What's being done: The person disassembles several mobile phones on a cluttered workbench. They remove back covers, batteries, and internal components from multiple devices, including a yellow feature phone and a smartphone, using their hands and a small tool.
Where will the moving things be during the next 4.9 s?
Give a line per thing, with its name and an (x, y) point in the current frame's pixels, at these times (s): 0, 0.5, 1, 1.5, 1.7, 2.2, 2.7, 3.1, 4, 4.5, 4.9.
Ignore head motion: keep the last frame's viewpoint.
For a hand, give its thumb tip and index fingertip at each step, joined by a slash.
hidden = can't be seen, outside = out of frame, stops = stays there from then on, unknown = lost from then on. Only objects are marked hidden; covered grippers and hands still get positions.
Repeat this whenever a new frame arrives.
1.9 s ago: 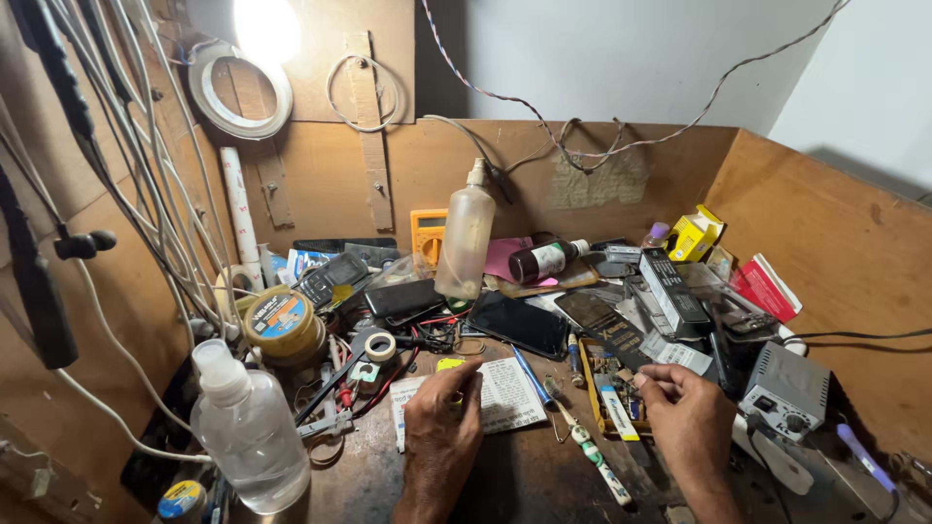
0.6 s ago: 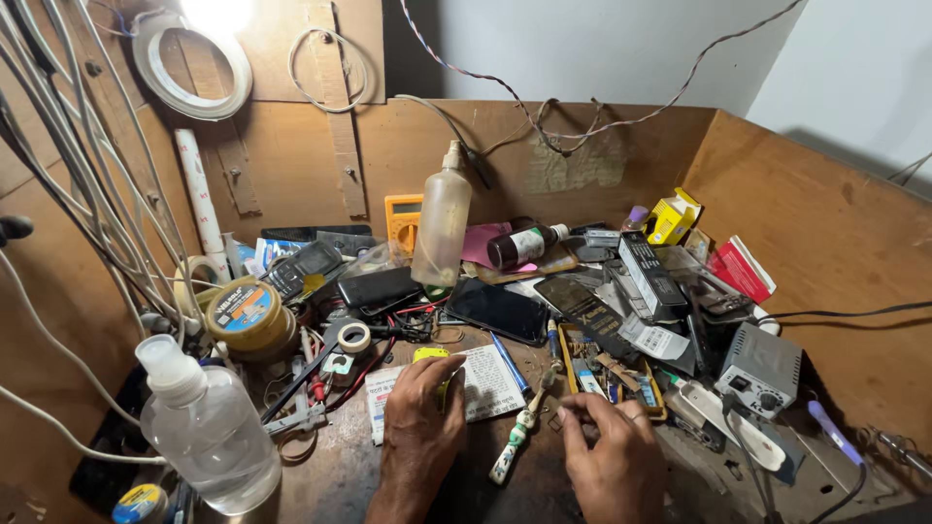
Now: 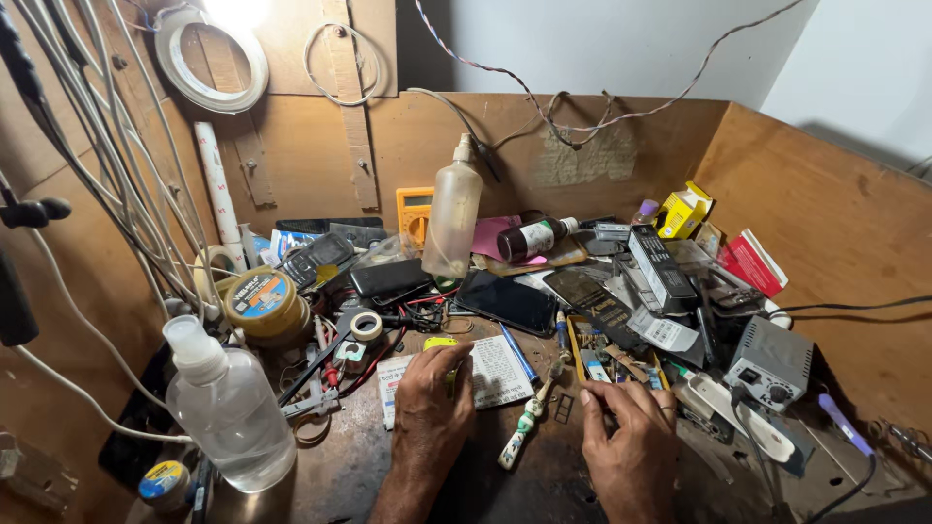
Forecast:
yellow feature phone: (441, 355) (447, 366) (444, 357) (444, 362) (446, 364) (442, 375) (440, 363) (454, 375) (453, 374) (458, 377) (462, 378)
left hand: (465, 366)/(467, 348) (426, 359)/(432, 327) (461, 380)/(427, 342) (450, 386)/(423, 345) (455, 387)/(425, 348) (453, 391)/(421, 343) (435, 356)/(422, 341) (457, 372)/(452, 346) (456, 366)/(430, 320) (459, 366)/(437, 324) (464, 368)/(438, 334)
right hand: (586, 396)/(590, 388) (545, 390)/(552, 383) (551, 385)/(556, 376) (639, 401)/(645, 385) (625, 402)/(620, 391) (499, 449)/(513, 408) (520, 433)/(534, 408) (496, 415)/(497, 391) (483, 416)/(474, 387) (486, 421)/(480, 387) (502, 407)/(498, 384)

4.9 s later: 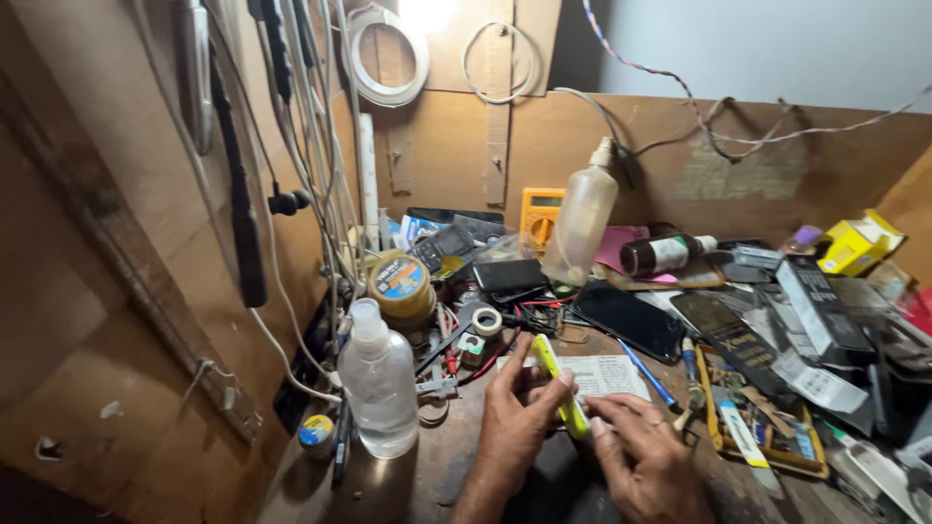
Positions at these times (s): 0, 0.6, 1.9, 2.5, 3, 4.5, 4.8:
yellow feature phone: (559, 386) (551, 361) (568, 372) (556, 368) (547, 344) (551, 367) (548, 363)
flat pry blade with blue, white and yellow handle: (744, 440) (744, 440) (736, 409) (746, 414) (661, 443) (574, 391) (575, 389)
left hand: (565, 377)/(538, 337) (563, 400)/(540, 350) (580, 364)/(545, 318) (565, 362)/(536, 317) (557, 339)/(530, 295) (549, 336)/(547, 313) (547, 333)/(546, 316)
right hand: (598, 425)/(596, 400) (524, 407)/(521, 387) (733, 395)/(762, 408) (741, 384)/(737, 374) (605, 442)/(657, 403) (572, 374)/(578, 362) (569, 389)/(572, 370)

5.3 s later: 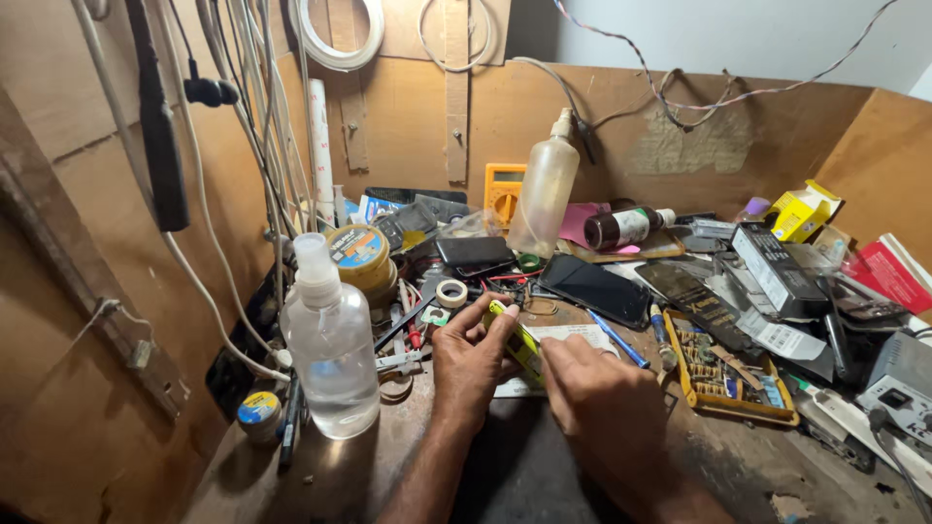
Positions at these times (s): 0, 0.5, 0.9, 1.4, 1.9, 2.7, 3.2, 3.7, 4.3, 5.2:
flat pry blade with blue, white and yellow handle: (548, 343) (550, 343) (549, 342) (547, 309) (539, 314) (574, 336) (594, 349) (590, 364) (587, 371) (581, 367)
left hand: (512, 311)/(514, 299) (527, 320)/(517, 291) (527, 325)/(512, 283) (548, 344)/(513, 277) (546, 344)/(518, 283) (546, 344)/(526, 293) (549, 336)/(498, 286) (538, 331)/(506, 298) (514, 328)/(504, 303) (429, 480)/(428, 460)
right hand: (540, 361)/(548, 350) (546, 344)/(549, 339) (547, 349)/(556, 335) (546, 315)/(551, 301) (534, 316)/(539, 299) (522, 309)/(529, 303) (574, 343)/(589, 337) (572, 357)/(587, 350) (573, 354)/(587, 340) (562, 351)/(582, 333)

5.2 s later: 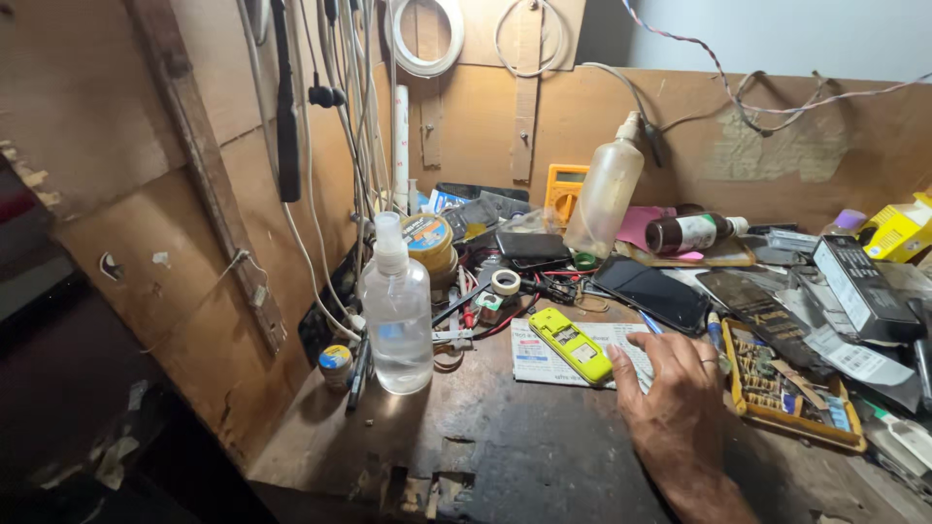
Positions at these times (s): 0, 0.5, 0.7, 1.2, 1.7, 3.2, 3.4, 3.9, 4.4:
flat pry blade with blue, white and yellow handle: (629, 370) (633, 372) (633, 372) (638, 371) (631, 367) (685, 412) stops
smartphone with lit blue screen: hidden hidden hidden hidden (515, 442) (540, 372) stops
left hand: (471, 459)/(472, 442) (441, 459)/(447, 444) (433, 459)/(440, 446) (428, 469)/(439, 460) (443, 437)/(461, 423) (509, 345)/(499, 342) (528, 364)/(514, 376) (461, 453)/(480, 388) (531, 366)/(495, 372)
right hand: (611, 352)/(634, 337) (613, 356)/(632, 342) (613, 355)/(631, 342) (614, 363)/(630, 349) (621, 361)/(638, 348) (606, 349)/(574, 349) stops

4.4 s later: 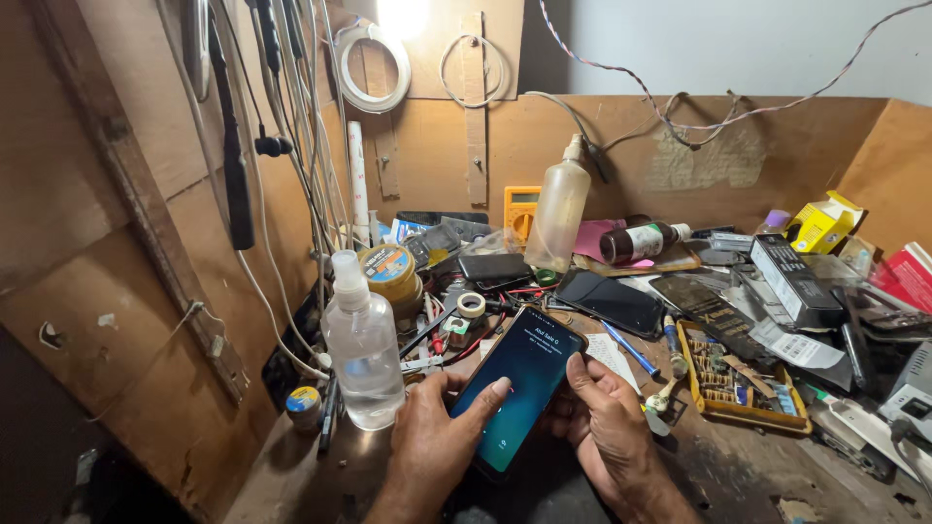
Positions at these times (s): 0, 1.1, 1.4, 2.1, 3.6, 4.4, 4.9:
flat pry blade with blue, white and yellow handle: (648, 418) (648, 418) (648, 418) (648, 418) (648, 418) (648, 418) (602, 382)
smartphone with lit blue screen: (515, 389) (508, 396) (518, 385) (506, 391) (492, 397) hidden hidden
white charging cable: hidden (458, 499) (478, 499) (473, 511) (460, 515) hidden hidden
left hand: (506, 383)/(471, 393) (465, 386)/(500, 397) (471, 385)/(504, 375) (462, 398)/(493, 376) (434, 417)/(465, 390) unknown
right hand: (576, 357)/(546, 360) (568, 347)/(535, 354) (520, 394)/(523, 368) (514, 416)/(509, 392) (571, 397)/(538, 398) (594, 388)/(571, 385) (591, 342)/(606, 330)

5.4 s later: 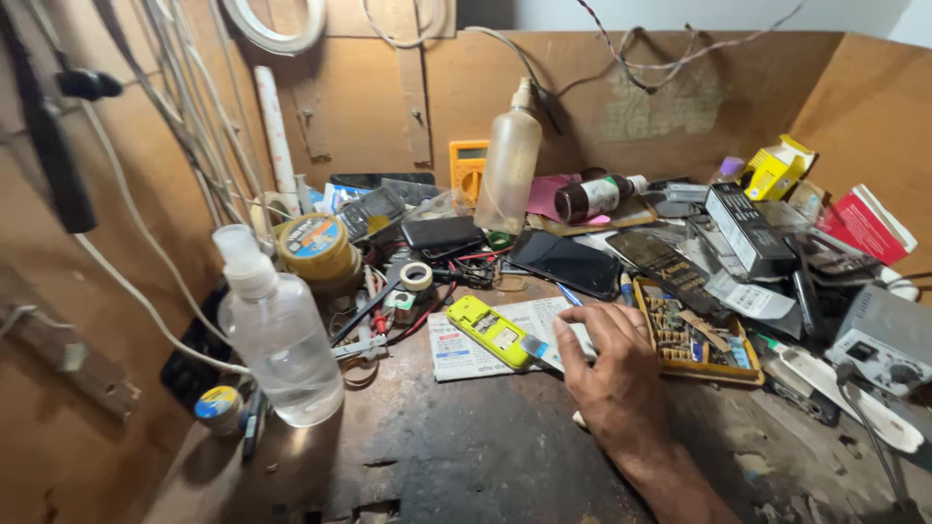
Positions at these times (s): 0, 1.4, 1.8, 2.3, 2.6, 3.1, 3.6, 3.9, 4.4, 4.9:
yellow feature phone: (491, 332) (489, 311) (501, 312) (505, 311) (501, 310) (502, 306) (489, 303) stops
white and green toothbrush: (581, 416) (581, 416) (610, 384) (644, 396) (693, 343) (667, 331) stops
flat pry blade with blue, white and yellow handle: (552, 357) (627, 319) (627, 378) (688, 394) (745, 346) (620, 314) (524, 313) (517, 318) (510, 321) (507, 314)
left hand: (312, 486)/(299, 460) (493, 297)/(492, 293) (497, 301)/(494, 293) (501, 299)/(496, 290) (499, 299)/(479, 275) (512, 307)/(466, 262) (489, 293)/(470, 270) (490, 293)/(466, 275) (489, 293)/(455, 275) (488, 293)/(453, 276)
right hand: (553, 326)/(566, 320) (603, 312)/(614, 309) (584, 411)/(633, 382) (658, 423)/(676, 397) (711, 367)/(739, 354) (629, 331)/(619, 319) (539, 331)/(538, 318) stops

